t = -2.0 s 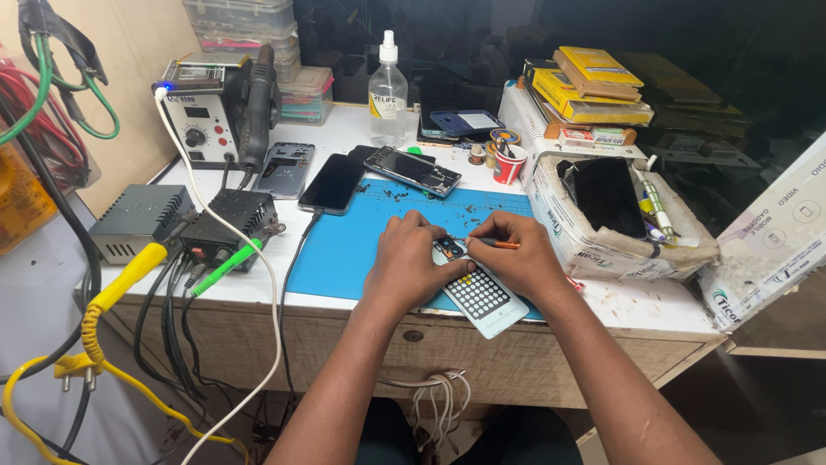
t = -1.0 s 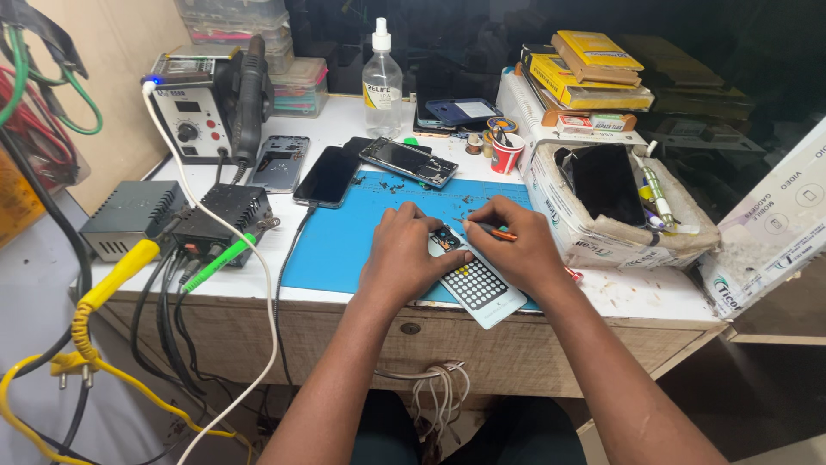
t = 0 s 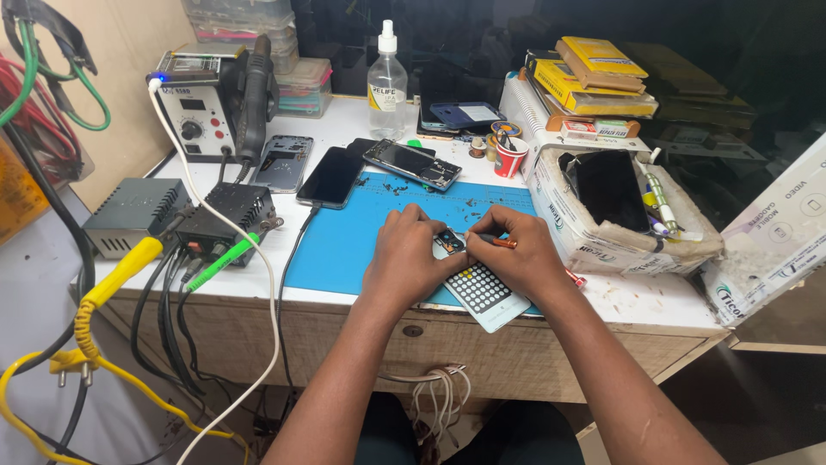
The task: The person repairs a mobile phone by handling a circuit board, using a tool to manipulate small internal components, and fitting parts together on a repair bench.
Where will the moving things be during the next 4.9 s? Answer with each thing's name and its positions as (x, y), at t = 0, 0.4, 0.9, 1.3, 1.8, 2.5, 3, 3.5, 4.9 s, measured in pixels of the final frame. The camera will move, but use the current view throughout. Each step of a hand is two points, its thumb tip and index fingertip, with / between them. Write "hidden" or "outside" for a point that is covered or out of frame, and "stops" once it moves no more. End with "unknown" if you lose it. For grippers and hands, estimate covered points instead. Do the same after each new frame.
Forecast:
orange-handled precision knife: (493, 242) (489, 238) (496, 236) (495, 240) (486, 240) (497, 233) (479, 225) (494, 204) (510, 192)
left hand: (468, 261)/(442, 232) (471, 263)/(442, 231) (472, 265)/(440, 232) (470, 263)/(440, 233) (467, 263)/(440, 232) (471, 265)/(439, 232) (469, 266)/(440, 236) (470, 264)/(439, 236) (494, 348)/(491, 272)
right hand: (470, 239)/(476, 239) (465, 235)/(472, 230) (473, 233)/(477, 228) (471, 238)/(478, 237) (463, 237)/(470, 232) (471, 226)/(478, 217) (451, 235)/(456, 227) (474, 206)/(482, 199) (481, 195)/(494, 189)

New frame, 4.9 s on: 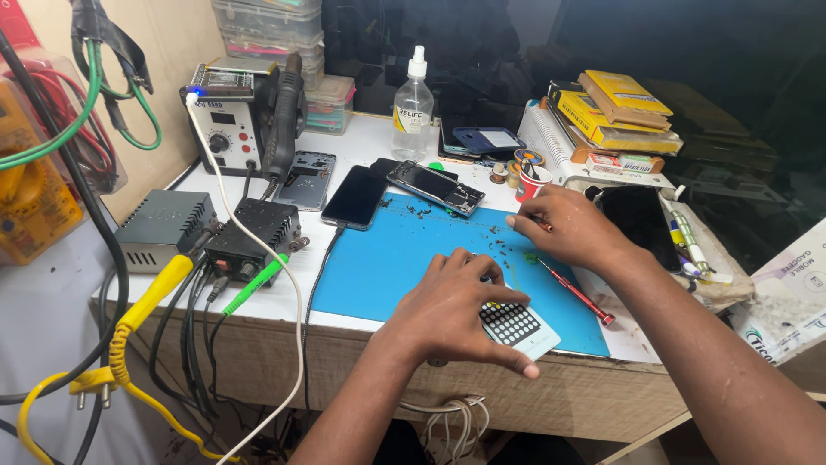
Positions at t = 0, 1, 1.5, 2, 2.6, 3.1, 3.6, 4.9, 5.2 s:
pale blue phone with dotted back: (506, 318) (459, 320) (455, 311) (450, 310) (449, 311) (449, 311) (452, 310) (420, 279) (421, 277)
orange-handled precision knife: (538, 222) (534, 271) (526, 275) (512, 280) (511, 269) (514, 277) (517, 279) (523, 278) (523, 274)
left hand: (529, 388)/(521, 305) (475, 303)/(464, 280) (490, 302)/(452, 273) (479, 302)/(454, 265) (478, 300)/(456, 267) (479, 301)/(455, 267) (478, 301)/(455, 269) (453, 289)/(466, 268) (452, 289)/(467, 267)
right hand: (510, 224)/(521, 218) (510, 265)/(510, 266) (502, 271)/(503, 272) (493, 280)/(500, 275) (492, 267)/(496, 254) (493, 277)/(497, 271) (496, 280)/(500, 272) (501, 276)/(503, 277) (498, 268)/(502, 270)

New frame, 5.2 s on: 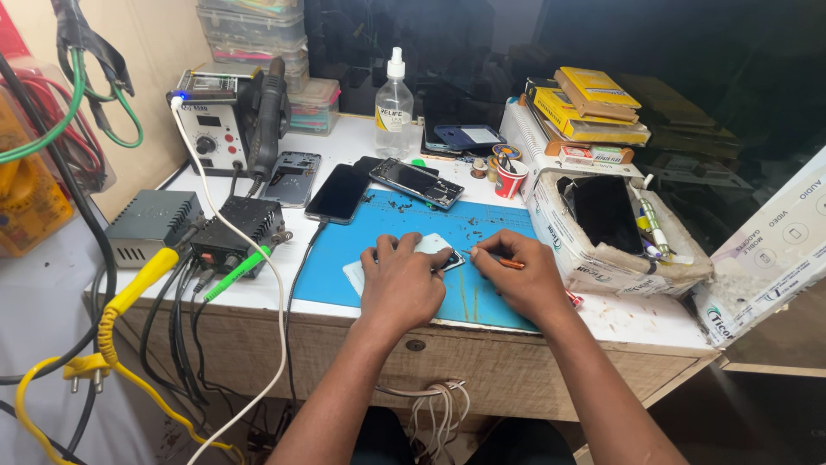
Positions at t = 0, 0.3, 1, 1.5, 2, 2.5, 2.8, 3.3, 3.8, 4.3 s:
orange-handled precision knife: (499, 261) (502, 263) (489, 259) (509, 239) (511, 270) (503, 273) (502, 271) (501, 276) (504, 274) (507, 271)
right hand: (476, 256)/(480, 259) (479, 261)/(483, 264) (468, 256)/(474, 248) (484, 240)/(490, 226) (488, 265)/(486, 262) (484, 268)/(486, 271) (483, 268)/(489, 272) (482, 273)/(490, 273) (484, 271)/(491, 272) (484, 262)/(491, 262)

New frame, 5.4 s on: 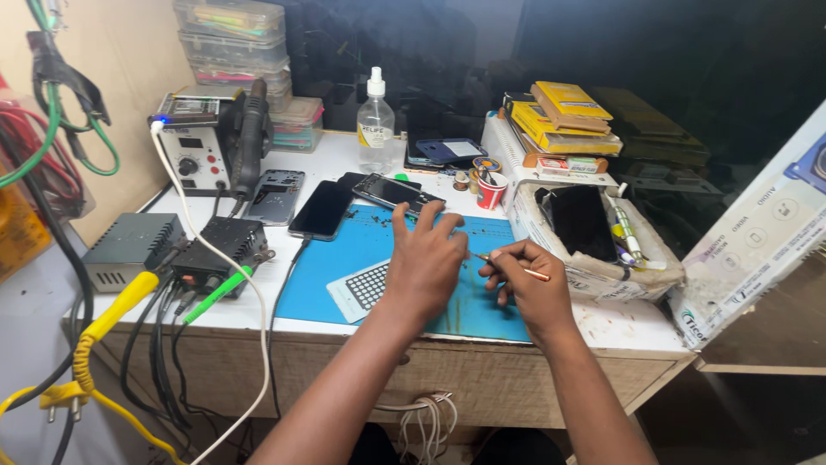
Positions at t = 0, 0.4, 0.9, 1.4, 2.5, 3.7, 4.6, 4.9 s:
orange-handled precision knife: (519, 269) (532, 266) (493, 284) (485, 282) (486, 283) (481, 281) (481, 274) (478, 273)
left hand: (462, 254)/(459, 250) (464, 233)/(453, 174) (429, 277)/(425, 267) stops
right hand: (497, 256)/(493, 258) (511, 250)/(508, 252) (471, 279)/(474, 282) (463, 279)/(470, 281) (464, 278)/(470, 281) (461, 278)/(467, 280) (460, 270)/(466, 273) (458, 268)/(463, 273)

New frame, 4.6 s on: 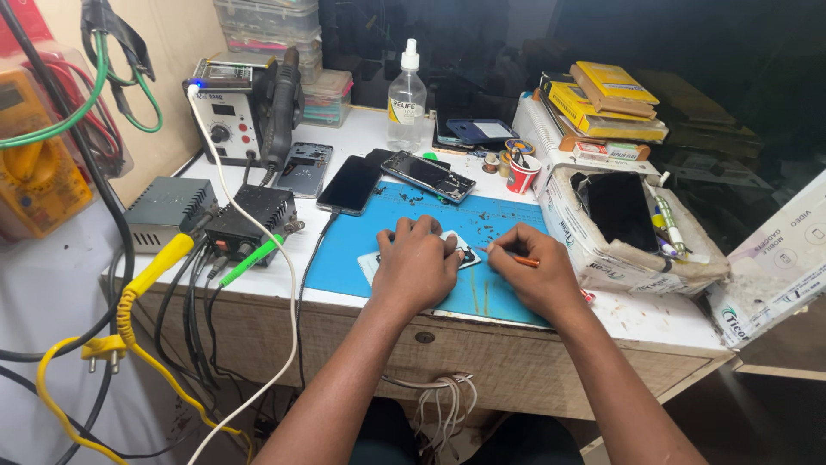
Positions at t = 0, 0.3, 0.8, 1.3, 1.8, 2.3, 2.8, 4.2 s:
orange-handled precision knife: (512, 257) (509, 256) (508, 258) (513, 256) (510, 257) (511, 260) (512, 254) (538, 248)
left hand: (457, 257)/(452, 252) (458, 257)/(452, 251) (457, 257)/(452, 251) (456, 257)/(451, 252) (457, 257)/(454, 252) (456, 256)/(451, 252) (457, 258)/(453, 251) (473, 246)/(473, 233)
right hand: (491, 252)/(496, 255) (489, 249)/(493, 255) (486, 254)/(493, 259) (490, 247)/(495, 253) (487, 248)/(495, 253) (487, 252)/(493, 260) (490, 245)/(495, 254) (515, 235)/(517, 240)

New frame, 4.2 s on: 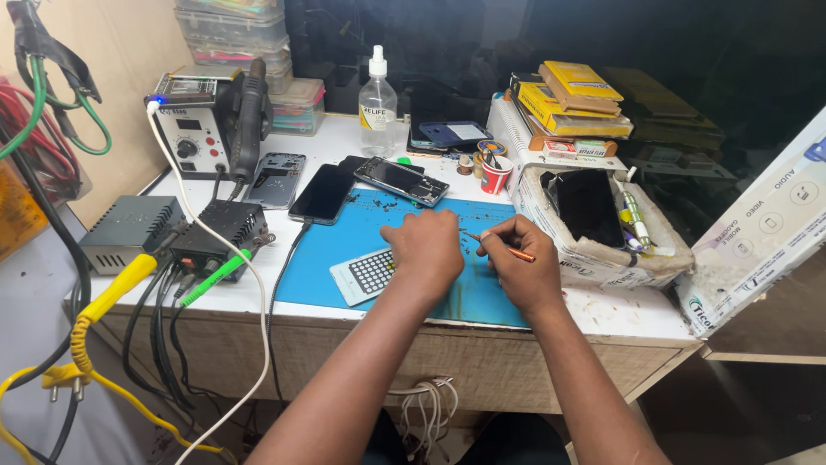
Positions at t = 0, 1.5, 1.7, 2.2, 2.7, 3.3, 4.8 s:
orange-handled precision knife: (507, 248) (478, 260) (474, 262) (476, 265) (475, 262) (479, 259) (488, 267)
left hand: (445, 249)/(446, 236) (423, 252)/(421, 244) (422, 251)/(421, 245) (421, 251)/(421, 245) (421, 251)/(419, 246) (443, 258)/(438, 256) (414, 276)/(417, 265)
right hand: (484, 236)/(486, 241) (459, 259)/(467, 260) (454, 260)/(463, 257) (458, 262)/(465, 261) (456, 259)/(465, 261) (460, 254)/(469, 259) (461, 268)/(461, 267)

